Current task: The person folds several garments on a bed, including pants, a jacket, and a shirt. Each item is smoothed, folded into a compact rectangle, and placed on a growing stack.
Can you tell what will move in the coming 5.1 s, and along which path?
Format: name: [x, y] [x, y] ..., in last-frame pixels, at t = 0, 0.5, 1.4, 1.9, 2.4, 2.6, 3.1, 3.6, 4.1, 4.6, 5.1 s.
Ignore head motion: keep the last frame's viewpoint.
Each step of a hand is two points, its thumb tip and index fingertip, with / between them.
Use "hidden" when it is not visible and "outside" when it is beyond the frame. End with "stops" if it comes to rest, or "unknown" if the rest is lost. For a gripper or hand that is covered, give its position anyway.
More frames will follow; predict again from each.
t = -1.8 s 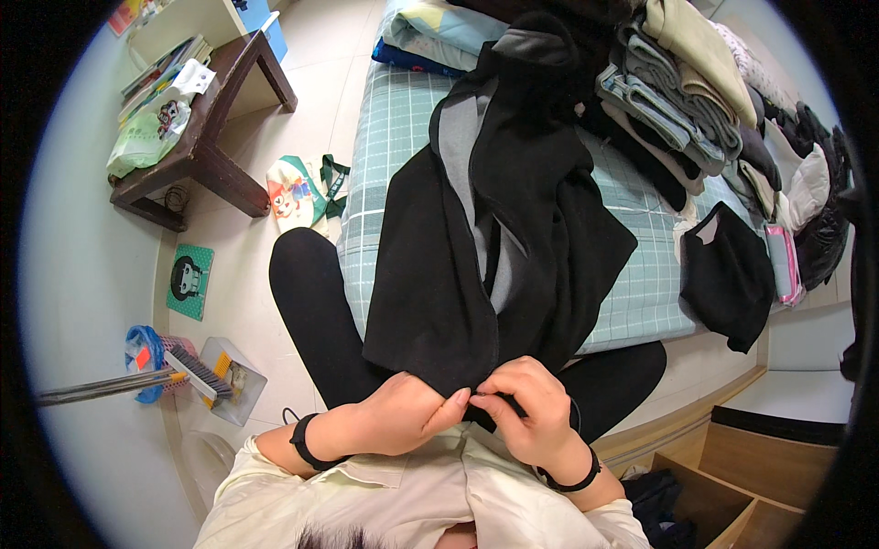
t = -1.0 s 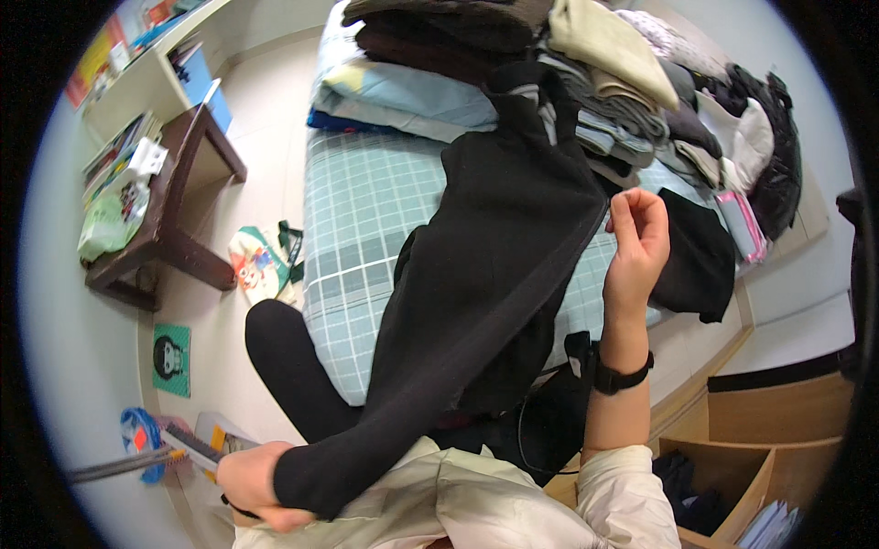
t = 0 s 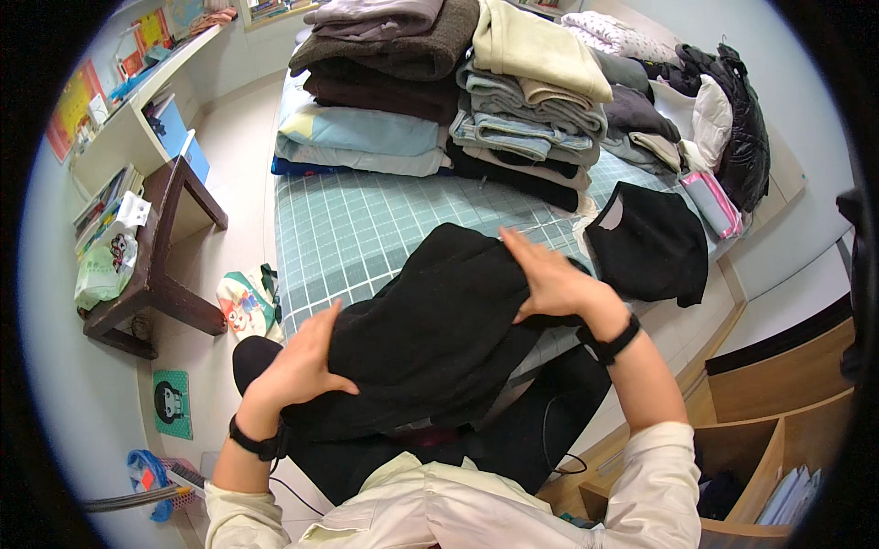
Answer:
black hooded jacket: [433, 327] [377, 103] [410, 248] [429, 294] [413, 306] [416, 280] [418, 274] [422, 260] [442, 320] [420, 317] [434, 318]
left hand: [352, 391]/[339, 302] [252, 228]/[243, 174] [333, 286]/[297, 231] [312, 262]/[306, 245] [300, 302]/[296, 275] [267, 292]/[254, 265] [301, 306]/[278, 283] [267, 302]/[240, 257] [275, 363]/[276, 351] [289, 420]/[263, 412] [311, 345]/[319, 354]
right hand: [520, 317]/[505, 230] [481, 94]/[492, 45] [500, 241]/[515, 222] [584, 343]/[597, 290] [476, 275]/[464, 251] [537, 145]/[536, 135] [450, 217]/[467, 218] [682, 265]/[666, 224] [626, 428]/[620, 394] [660, 400]/[677, 369] [600, 293]/[603, 274]

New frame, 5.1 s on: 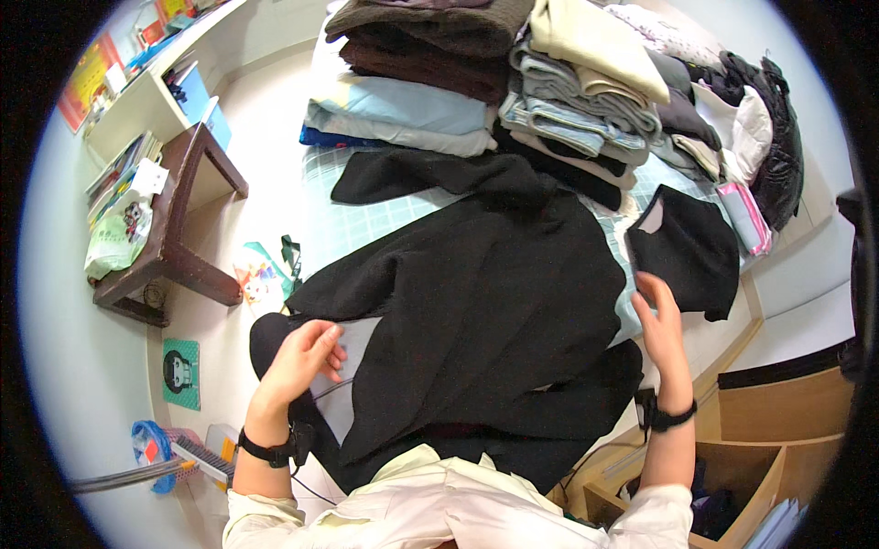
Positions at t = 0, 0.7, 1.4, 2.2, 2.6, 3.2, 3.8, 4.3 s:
black hooded jacket: [467, 309] [464, 290] [451, 301] [436, 284] [438, 295] [451, 293] [460, 292] [457, 306]
left hand: [334, 330]/[342, 338] [231, 231]/[231, 189] [336, 239]/[308, 194] [298, 196]/[303, 184] [304, 212]/[293, 207] [305, 382]/[280, 358] [316, 386]/[311, 383] [309, 430]/[292, 403]
right hand: [636, 299]/[640, 279] [682, 275]/[689, 262] [541, 185]/[536, 177] [556, 71]/[543, 51] [493, 168]/[476, 121] [589, 349]/[607, 327] [621, 326]/[620, 311] [593, 357]/[613, 342]

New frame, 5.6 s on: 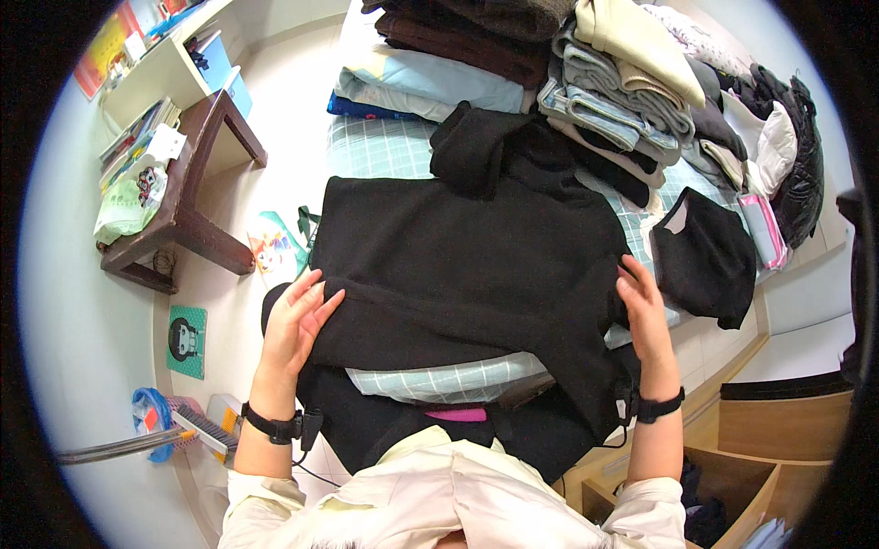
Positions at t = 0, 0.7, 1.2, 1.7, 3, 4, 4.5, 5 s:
black hooded jacket: [474, 268] [478, 262] [467, 259] [482, 262] [480, 262] [473, 263] [480, 259] [458, 258]
left hand: [319, 287]/[322, 266] [335, 317]/[320, 308] [305, 289]/[299, 280] [496, 386]/[487, 340] [347, 320]/[337, 296] [314, 307]/[304, 290] [385, 317]/[364, 292] [320, 315]/[311, 294]
right hand: [619, 280]/[622, 256] [621, 323]/[593, 310] [582, 288]/[575, 272] [571, 272]/[546, 262] [615, 296]/[605, 259] [602, 327]/[596, 315] [606, 296]/[611, 297] [560, 322]/[557, 281]

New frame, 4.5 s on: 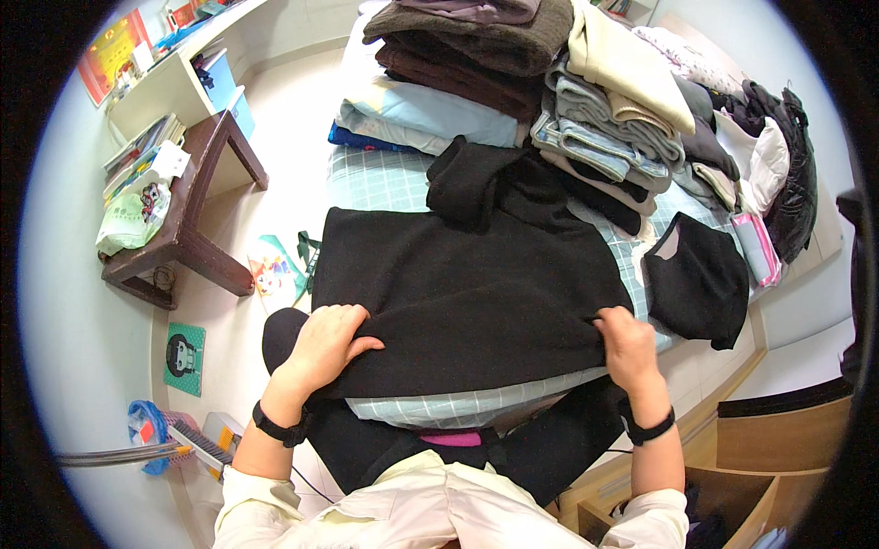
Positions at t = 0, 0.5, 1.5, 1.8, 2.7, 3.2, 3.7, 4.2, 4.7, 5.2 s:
black hooded jacket: [474, 291] [453, 290] [465, 294] [458, 286] [475, 306] [475, 306] [469, 319] [469, 322] [457, 317] [466, 318]
left hand: [381, 345]/[361, 321] [319, 342]/[311, 321] [349, 229]/[346, 196] [337, 226]/[335, 215] [449, 244]/[435, 202] [349, 266]/[353, 256] [301, 286]/[291, 273] [320, 227]/[332, 219] [312, 249]/[307, 245] [336, 267]/[320, 260]
right hand: [597, 324]/[602, 325] [552, 350]/[548, 311] [557, 234]/[568, 207] [551, 209]/[557, 188] [586, 313]/[588, 297] [595, 324]/[587, 305] [587, 288]/[580, 278] [564, 282]/[563, 281] [562, 265]/[575, 266] [588, 242]/[593, 231]

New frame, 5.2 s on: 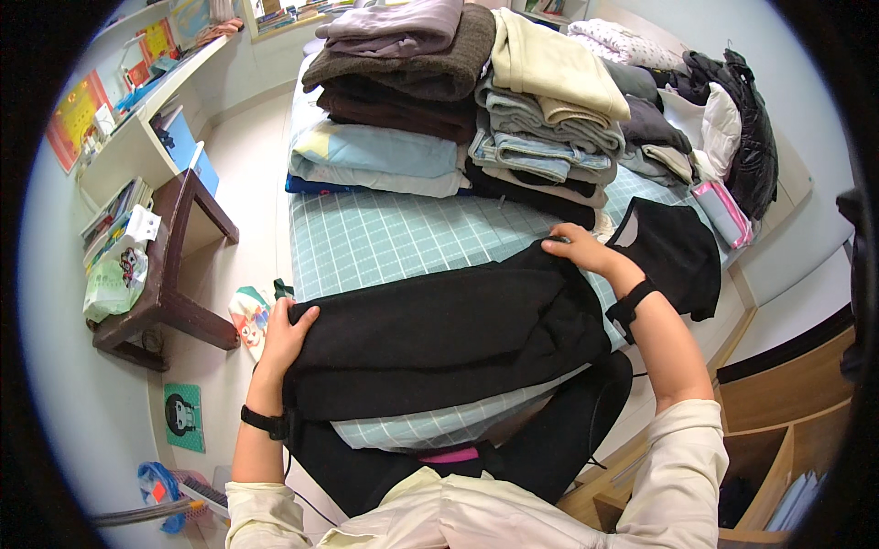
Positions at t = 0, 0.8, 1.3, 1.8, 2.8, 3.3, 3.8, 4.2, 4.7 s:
black hooded jacket: [439, 339] [449, 323] [472, 322] [471, 316] [466, 321] [468, 313] stops
left hand: [310, 310]/[294, 305] [439, 371]/[443, 356] [510, 318]/[495, 306] [527, 333]/[521, 307] [530, 380]/[553, 354] [503, 335]/[496, 307] [508, 323]/[520, 311] [520, 317]/[534, 288] [509, 301]/[502, 269]
right hand: [545, 245]/[550, 234] [592, 354]/[596, 335] [584, 334]/[588, 316] [581, 314]/[592, 304] [592, 335]/[587, 320] [570, 322]/[572, 313] [546, 349]/[546, 323] [550, 329]/[550, 310] [489, 370]/[499, 327]

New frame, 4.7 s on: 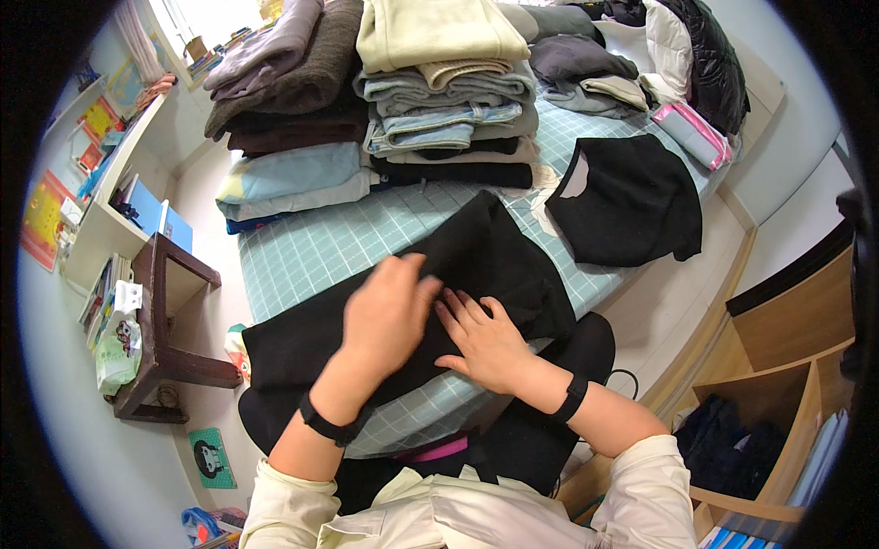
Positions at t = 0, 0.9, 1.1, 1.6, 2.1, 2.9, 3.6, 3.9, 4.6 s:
black hooded jacket: [405, 313] [366, 341] [365, 344] [370, 342] [386, 332] [424, 322] [431, 316] [424, 318] [430, 332]
left hand: [431, 292]/[416, 261] [265, 344]/[259, 341] [265, 345]/[262, 351] [268, 362]/[271, 371] [233, 381]/[239, 357] [369, 339]/[339, 312] [390, 346]/[350, 318] [360, 336]/[348, 313] [372, 377]/[383, 363]
right hand: [443, 364]/[446, 317] [469, 323]/[455, 275] [423, 381]/[391, 340] [403, 344]/[395, 303] [358, 429]/[329, 363] [454, 350]/[450, 334] [523, 321]/[539, 298] [498, 304]/[497, 287] [498, 374]/[477, 386]

